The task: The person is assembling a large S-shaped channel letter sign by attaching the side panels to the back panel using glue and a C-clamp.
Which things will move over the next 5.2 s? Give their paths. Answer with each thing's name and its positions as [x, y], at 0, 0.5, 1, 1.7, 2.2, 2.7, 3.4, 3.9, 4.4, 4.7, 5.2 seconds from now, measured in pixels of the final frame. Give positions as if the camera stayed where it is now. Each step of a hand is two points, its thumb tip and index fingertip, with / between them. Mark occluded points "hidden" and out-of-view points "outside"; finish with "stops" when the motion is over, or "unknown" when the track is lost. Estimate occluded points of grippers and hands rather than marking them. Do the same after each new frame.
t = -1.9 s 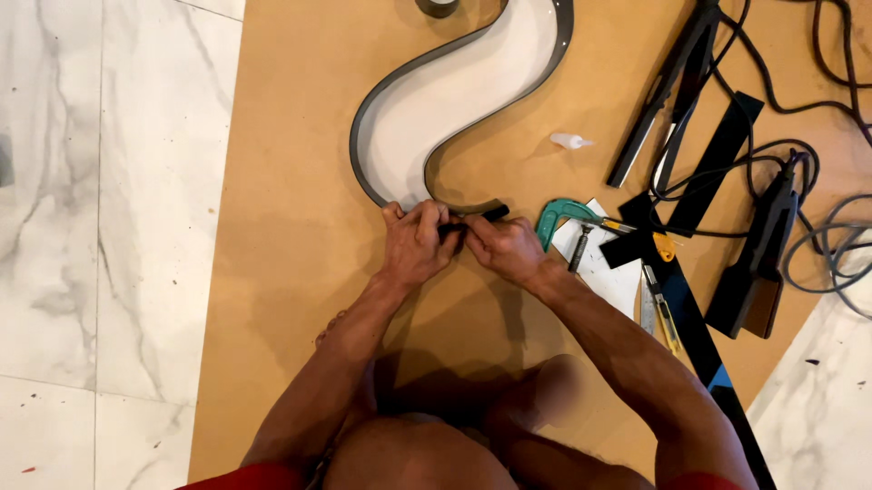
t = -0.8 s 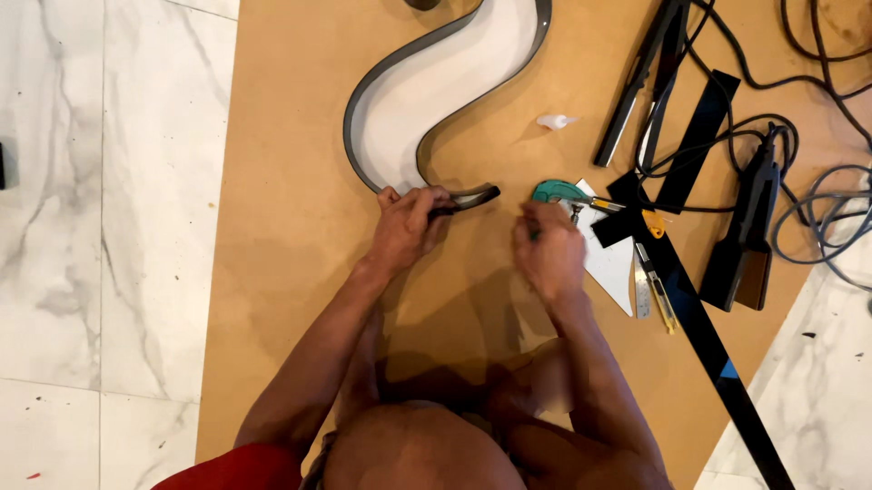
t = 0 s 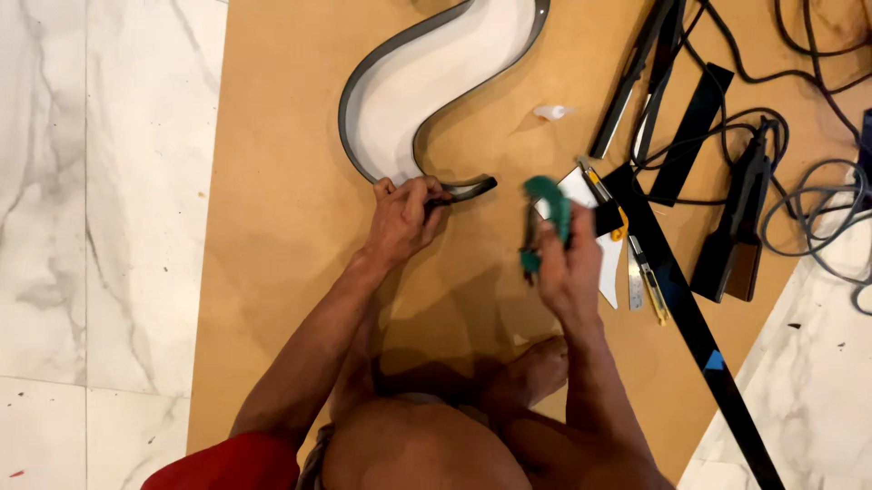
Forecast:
green C-clamp: [550, 215] [482, 225] [479, 220] [512, 268] [473, 245] [440, 218] [438, 186] [428, 187] [428, 180] [429, 192] [431, 199]
left hand: [444, 208]/[438, 193] [442, 210]/[438, 193] [440, 211]/[439, 189] [490, 225]/[504, 211] [433, 208]/[443, 194] [409, 214]/[402, 196] [398, 174]/[393, 187] [390, 181]/[383, 196] [388, 175]/[381, 193] [390, 187]/[383, 203] [386, 190]/[378, 207]
right hand: [541, 224]/[544, 203] [477, 223]/[473, 210] [470, 214]/[463, 208] [527, 244]/[501, 259] [513, 286]/[487, 277] [499, 264]/[525, 213] [494, 186]/[507, 163] [476, 183]/[492, 189] [463, 221]/[501, 175] [480, 194]/[497, 182] [487, 230]/[493, 193]

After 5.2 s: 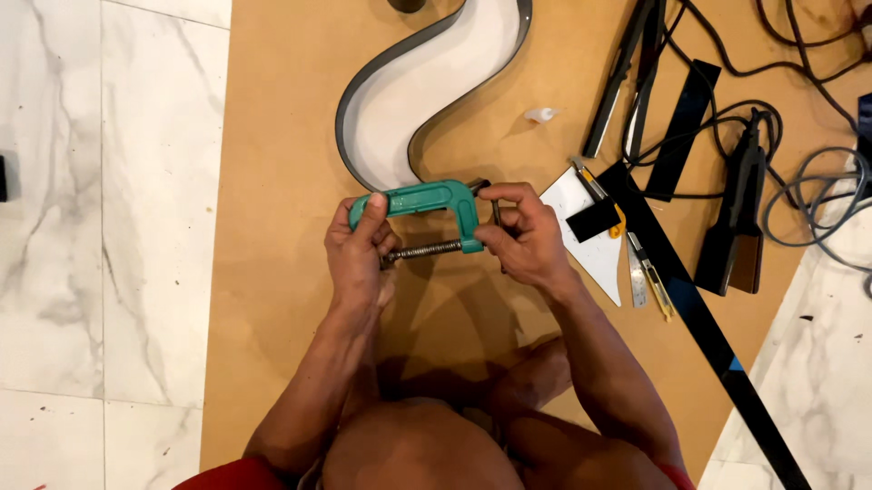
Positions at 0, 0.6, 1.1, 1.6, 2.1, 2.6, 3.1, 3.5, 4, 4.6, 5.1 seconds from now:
green C-clamp: [422, 203] [436, 203] [444, 204] [447, 213] [446, 217] [443, 217] [437, 209] [434, 208] [430, 208] [430, 207] [478, 224]
left hand: [379, 196]/[372, 212] [402, 195]/[394, 206] [411, 182]/[404, 193] [417, 191]/[407, 202] [411, 193]/[403, 203] [409, 193]/[401, 203] [404, 187]/[395, 198] [400, 188]/[393, 200] [397, 189]/[389, 201] [397, 186]/[390, 198] [457, 195]/[449, 196]
right hand: [478, 230]/[482, 195] [488, 236]/[502, 217] [497, 305]/[510, 218] [501, 301]/[499, 261] [508, 313]/[523, 209] [509, 291]/[517, 220] [507, 305]/[521, 215] [500, 310]/[493, 253] [485, 310]/[485, 246] [483, 300]/[483, 243] [501, 264]/[506, 224]

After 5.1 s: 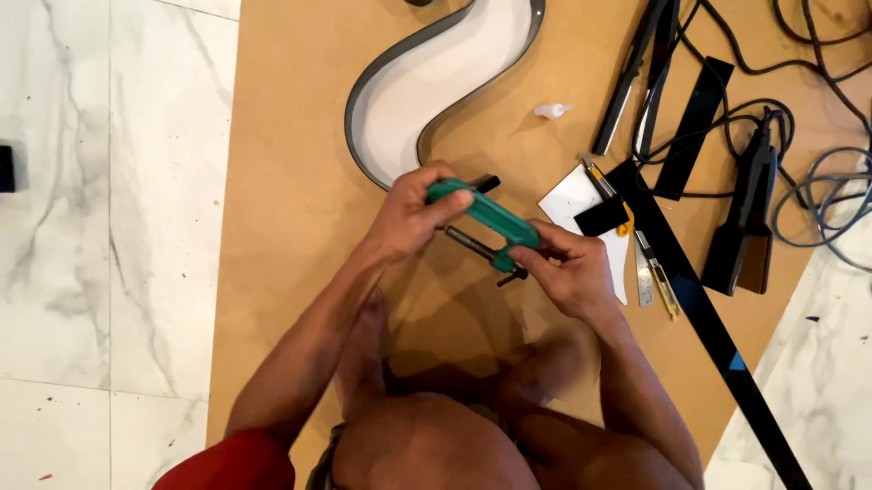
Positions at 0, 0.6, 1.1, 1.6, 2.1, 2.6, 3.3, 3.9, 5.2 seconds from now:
green C-clamp: [488, 220] [486, 231] [484, 244] [486, 241] [474, 234] [472, 235] [470, 235] [477, 237] [503, 224]
left hand: [467, 191]/[460, 192] [460, 194]/[485, 190] [453, 194]/[487, 205] [450, 188]/[486, 198] [446, 188]/[476, 195] [442, 188]/[476, 197] [445, 191]/[470, 202] [453, 194]/[479, 202] [468, 186]/[488, 189]
right hand: [510, 260]/[516, 221] [492, 266]/[501, 261] [479, 244]/[466, 234] [477, 244]/[467, 232] [457, 239]/[459, 234] [454, 240]/[459, 234] [444, 240]/[457, 233] [455, 236]/[464, 227] [483, 223]/[486, 230]

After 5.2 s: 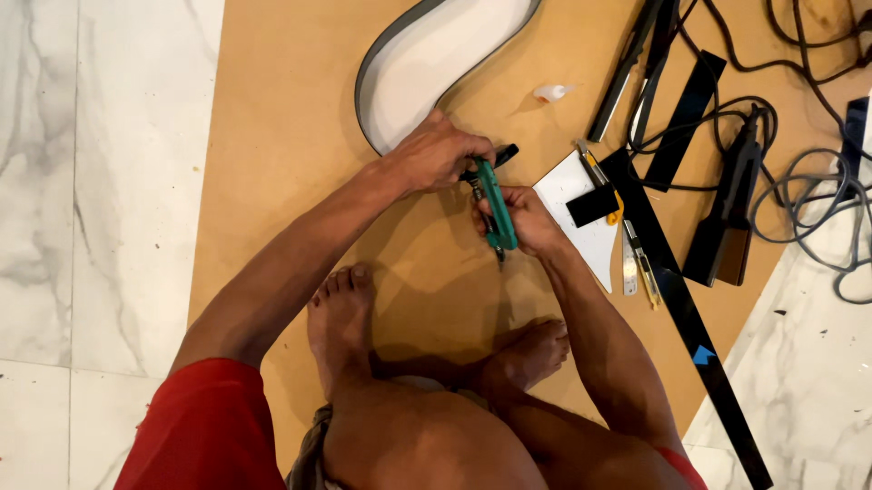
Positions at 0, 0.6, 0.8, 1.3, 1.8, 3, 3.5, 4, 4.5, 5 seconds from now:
green C-clamp: [496, 204] [504, 202] [504, 205] [502, 200] [501, 203] [511, 203] [515, 201] [477, 197] [472, 186] [479, 187]
left hand: [463, 163]/[483, 166] [470, 163]/[496, 162] [472, 161]/[494, 165] [481, 163]/[496, 161] [481, 164]/[495, 160] [483, 160]/[508, 159] [494, 161]/[514, 154] [448, 180]/[465, 134] [440, 174]/[457, 127] [446, 174]/[456, 133]
right hand: [475, 203]/[478, 210] [478, 208]/[487, 205] [483, 206]/[486, 206] [520, 241]/[506, 239] [518, 236]/[507, 249] [523, 237]/[503, 244] [518, 241]/[510, 242] [480, 243]/[477, 243] [477, 191]/[473, 204] [475, 188]/[465, 198]

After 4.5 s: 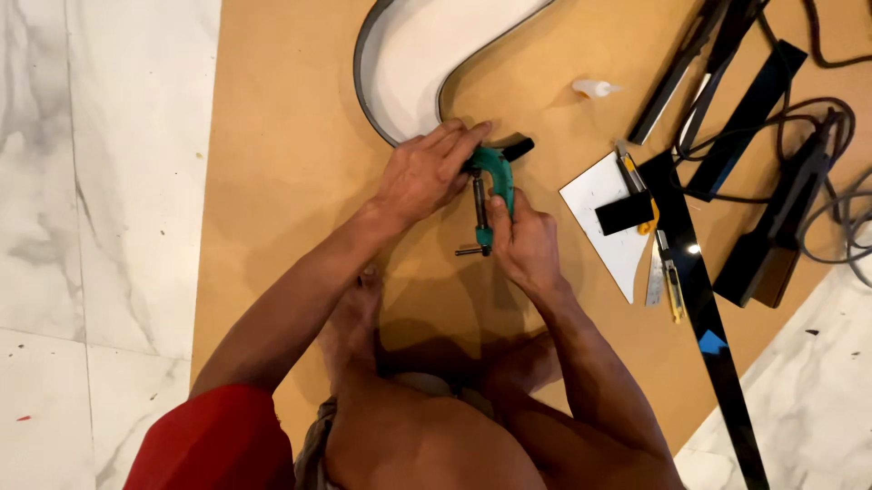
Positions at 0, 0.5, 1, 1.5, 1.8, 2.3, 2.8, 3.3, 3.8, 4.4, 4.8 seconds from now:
small white glue bottle: [593, 87] [593, 87] [593, 87] [598, 180] [559, 225] [527, 219] [526, 216] [529, 220] [638, 162] [605, 94] [605, 93]
right hand: [503, 198]/[497, 211] [501, 198]/[489, 207] [578, 114]/[624, 72] [581, 189]/[600, 169] [561, 231]/[562, 216] [523, 220]/[533, 205] [520, 217]/[530, 204] [525, 217]/[535, 204] [614, 174]/[629, 155] [590, 100]/[611, 82] [586, 158]/[631, 139]

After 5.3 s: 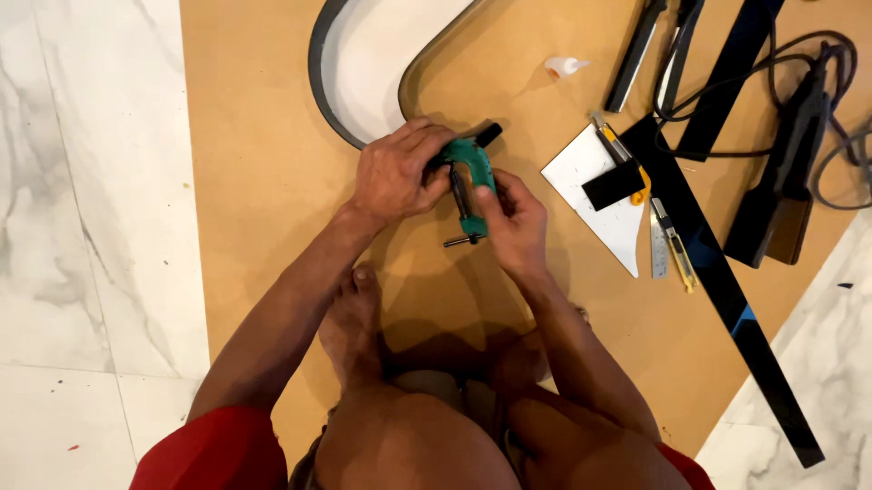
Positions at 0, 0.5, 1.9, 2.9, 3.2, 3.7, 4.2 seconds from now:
green C-clamp: [478, 180] [477, 181] [477, 191] [524, 196] [571, 191] [553, 167] [552, 147]
left hand: [449, 168]/[455, 136] [444, 167]/[456, 135] [463, 147]/[471, 141] [491, 161]/[499, 147] [442, 181]/[445, 151] [448, 161]/[454, 158] [446, 163]/[452, 159]
right hand: [483, 189]/[485, 174] [477, 186]/[477, 171] [454, 238]/[480, 238] [488, 254]/[525, 229] [547, 236]/[547, 242] [535, 209]/[534, 217] [520, 210]/[532, 204]

